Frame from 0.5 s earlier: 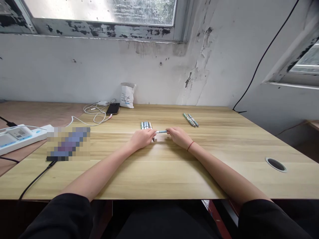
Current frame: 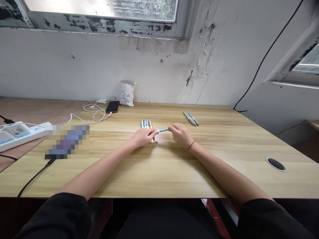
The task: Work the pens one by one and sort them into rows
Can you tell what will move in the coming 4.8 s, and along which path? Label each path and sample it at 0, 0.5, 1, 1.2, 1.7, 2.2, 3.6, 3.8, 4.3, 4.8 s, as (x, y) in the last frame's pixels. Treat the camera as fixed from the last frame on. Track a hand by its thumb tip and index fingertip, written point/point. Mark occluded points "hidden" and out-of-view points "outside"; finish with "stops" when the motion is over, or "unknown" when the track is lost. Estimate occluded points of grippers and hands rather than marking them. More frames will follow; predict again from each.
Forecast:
blue and white pen: (162, 131) (160, 130) (160, 130) (160, 129) (158, 131) (158, 131) (156, 132) (157, 131) (159, 132) (154, 131)
left hand: (157, 132)/(157, 135) (155, 132)/(156, 131) (154, 131)/(157, 129) (152, 131)/(158, 129) (158, 134)/(158, 130) (157, 132)/(159, 130) (157, 134)/(162, 130) (157, 134)/(161, 130) (159, 134)/(160, 132) (155, 133)/(160, 130)
right hand: (171, 129)/(169, 132) (168, 129)/(166, 132) (167, 131)/(165, 131) (167, 129)/(166, 133) (165, 132)/(164, 130) (165, 132)/(163, 130) (167, 129)/(165, 127) (166, 130)/(164, 130) (164, 135)/(162, 135) (170, 132)/(168, 131)

